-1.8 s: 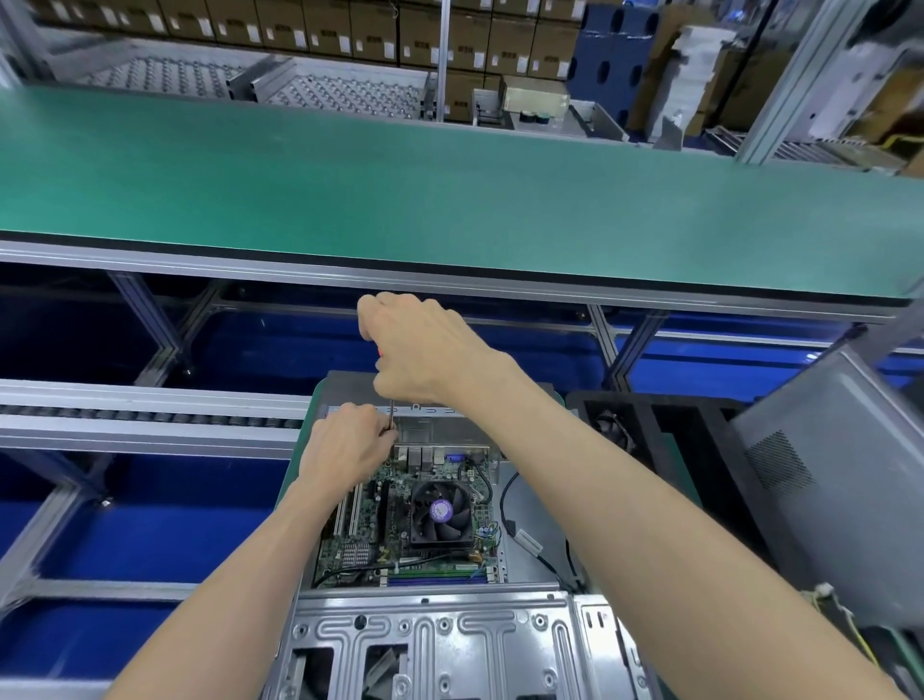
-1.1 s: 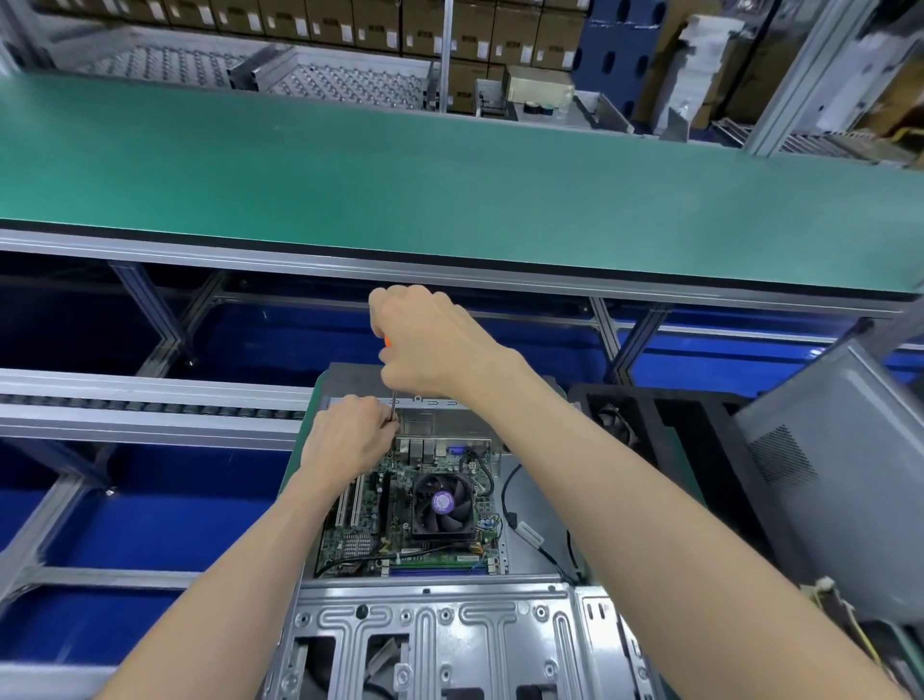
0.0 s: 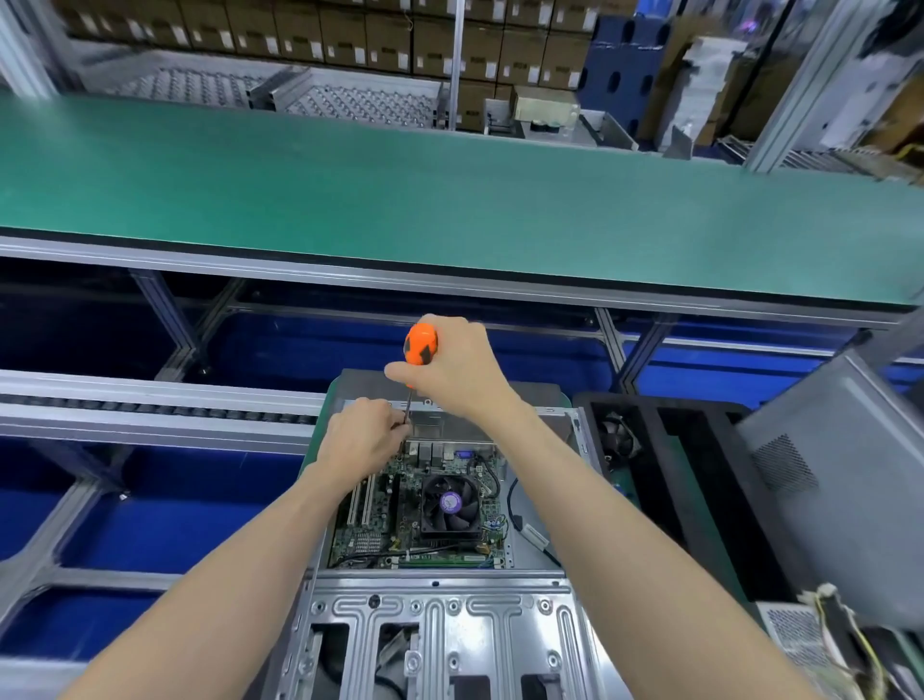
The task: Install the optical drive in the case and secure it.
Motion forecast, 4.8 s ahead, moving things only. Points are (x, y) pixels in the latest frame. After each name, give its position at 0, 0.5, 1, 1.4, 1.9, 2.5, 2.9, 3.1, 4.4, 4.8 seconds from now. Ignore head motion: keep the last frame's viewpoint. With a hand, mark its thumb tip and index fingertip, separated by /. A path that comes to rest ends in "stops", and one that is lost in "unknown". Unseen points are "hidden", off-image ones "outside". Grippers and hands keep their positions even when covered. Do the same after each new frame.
orange and black screwdriver: (419, 354) (461, 282) (488, 262) (472, 275) (497, 265) (470, 283) (483, 271) (492, 262) (506, 262) (522, 260)
left hand: (405, 417)/(394, 436) (441, 413)/(444, 418) (392, 438)/(425, 424) (405, 448)/(426, 418) (420, 441)/(431, 438) (399, 455)/(425, 423) (404, 477)/(422, 423) (398, 458)/(425, 434) (389, 428)/(405, 420) (379, 423)/(408, 421)
right hand: (390, 365)/(419, 362) (430, 351)/(438, 383) (438, 330)/(437, 375) (432, 345)/(432, 388) (447, 331)/(445, 376) (423, 353)/(425, 400) (433, 342)/(432, 387) (439, 333)/(440, 378) (440, 324)/(431, 365) (448, 320)/(438, 363)

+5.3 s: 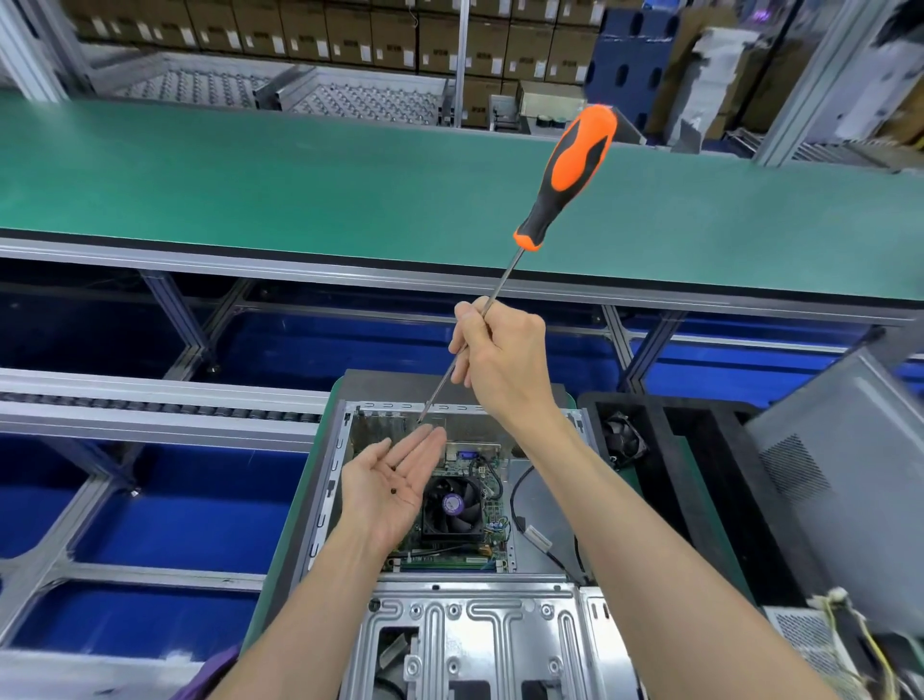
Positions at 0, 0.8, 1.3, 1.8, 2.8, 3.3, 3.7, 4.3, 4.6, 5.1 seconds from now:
orange and black screwdriver: (533, 231) (524, 229) (518, 227) (509, 236) (440, 304) (440, 322) (448, 321) (437, 325) (434, 334) (407, 324)
left hand: (400, 442)/(434, 434) (399, 436)/(437, 443) (416, 467)/(441, 436) (398, 448)/(426, 432) (411, 434)/(409, 427) (387, 494)/(388, 478) (392, 473)/(393, 468) (375, 461)/(376, 449) (361, 461)/(358, 451) (381, 481)/(388, 478)
right hand: (468, 300)/(458, 347) (466, 303)/(458, 351) (462, 300)/(456, 349) (458, 306)/(452, 353) (394, 290)/(433, 269) (414, 287)/(440, 287) (427, 285)/(448, 287) (418, 300)/(442, 293) (418, 320)/(439, 299) (408, 325)/(406, 291)

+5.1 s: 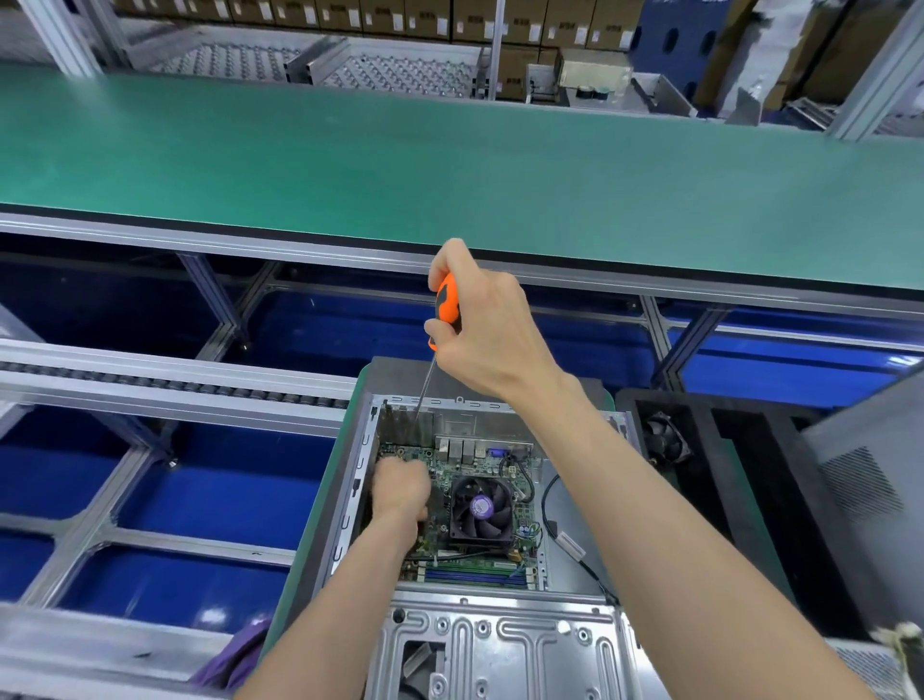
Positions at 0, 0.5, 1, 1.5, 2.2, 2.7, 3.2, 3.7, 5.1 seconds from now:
orange and black screwdriver: (442, 320) (412, 333) (393, 345) (396, 389) (403, 390) (395, 380) (399, 397) (397, 366) (424, 350)
left hand: (408, 478)/(415, 474) (404, 493)/(411, 489) (407, 491)/(414, 488) (410, 493)/(416, 493) (409, 479)/(414, 484) (406, 470)/(398, 460) (401, 464)/(409, 455) (403, 458)/(401, 449) (402, 466)/(392, 452)
right hand: (443, 320)/(442, 283) (411, 338)/(406, 300) (382, 336)/(391, 315) (396, 339)/(400, 328) (406, 343)/(411, 324) (399, 347)/(384, 341) (380, 346)/(394, 336) (410, 358)/(390, 350) (435, 347)/(426, 329)

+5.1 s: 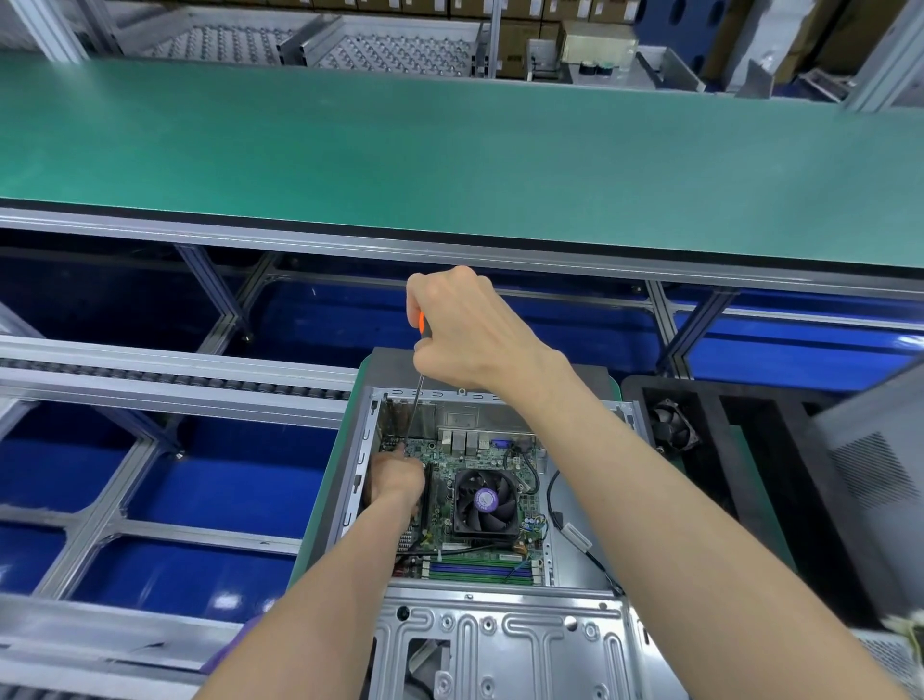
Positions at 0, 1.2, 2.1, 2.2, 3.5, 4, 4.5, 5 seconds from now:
orange and black screwdriver: (423, 343) (408, 400) (401, 407) (397, 409) (396, 392) (389, 390) (390, 393) (396, 384)
left hand: (404, 459)/(394, 444) (419, 469)/(413, 472) (418, 467)/(414, 466) (418, 467)/(414, 464) (414, 468)/(412, 473) (412, 466)/(409, 466) stops
right hand: (434, 340)/(424, 322) (396, 348)/(394, 330) (370, 329)/(382, 322) (374, 344)/(373, 322) (364, 307)/(370, 299) (350, 332)/(352, 309) (354, 321)/(355, 308) (358, 304)/(365, 299)

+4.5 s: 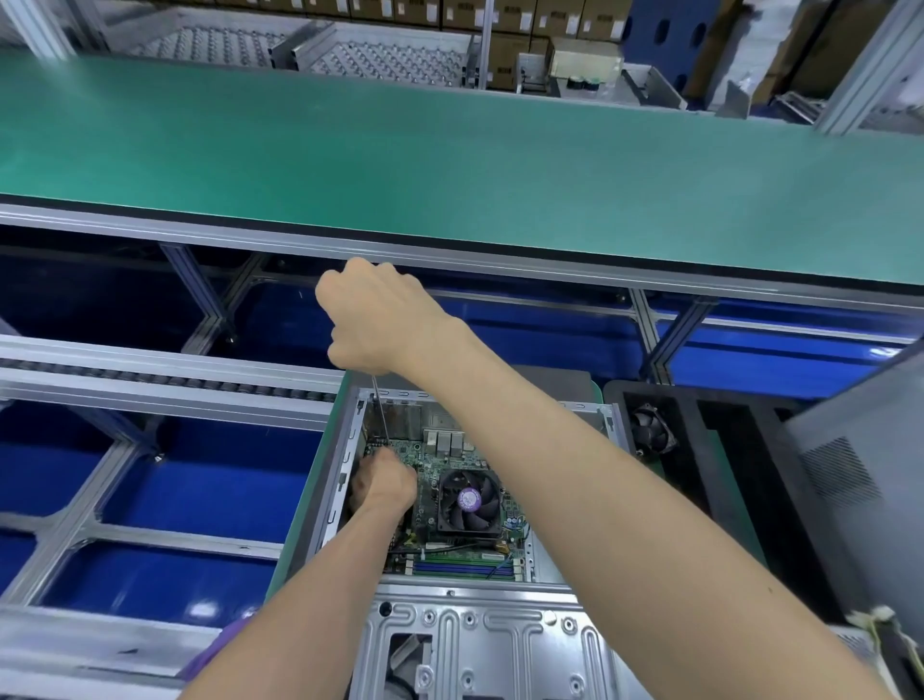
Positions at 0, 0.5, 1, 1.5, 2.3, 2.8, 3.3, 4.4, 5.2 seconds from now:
orange and black screwdriver: (377, 390) (382, 382) (376, 380) (377, 364) (376, 377) (375, 376) (382, 379) (373, 348) (384, 381)
right hand: (343, 320)/(343, 307) (347, 302)/(354, 298) (346, 322)/(344, 298) (366, 325)/(358, 305) (355, 334)/(351, 310) (354, 323)/(353, 314) (353, 300)/(359, 297) (368, 321)/(362, 304) (368, 322)/(366, 304)

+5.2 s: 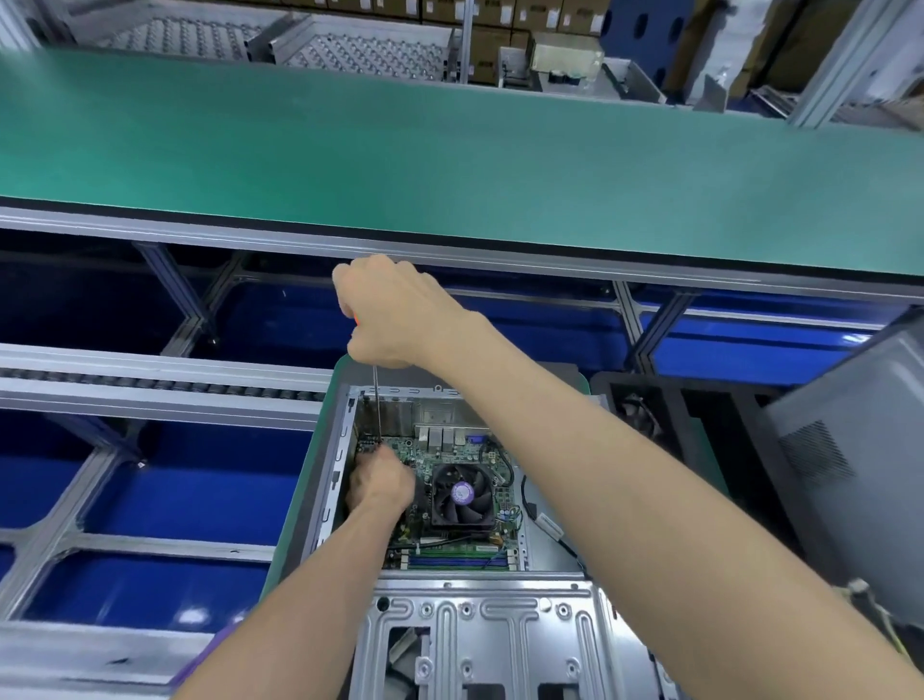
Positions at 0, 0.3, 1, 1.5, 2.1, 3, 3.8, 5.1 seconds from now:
orange and black screwdriver: (375, 378) (372, 378) (354, 381) (365, 341) (363, 331) (513, 278) (517, 270) (558, 267)
left hand: (395, 468)/(386, 462) (403, 470)/(384, 456) (403, 472)/(385, 454) (401, 471)/(399, 470) (394, 467)/(399, 468) (418, 434)/(430, 442) (423, 462)/(449, 412) (426, 459)/(452, 427)
right hand: (358, 319)/(356, 302) (367, 328)/(358, 301) (349, 318)/(353, 304) (368, 330)/(352, 313) (349, 336)/(361, 303) (491, 247)/(516, 298) (499, 233)/(525, 290) (538, 229)/(563, 289)

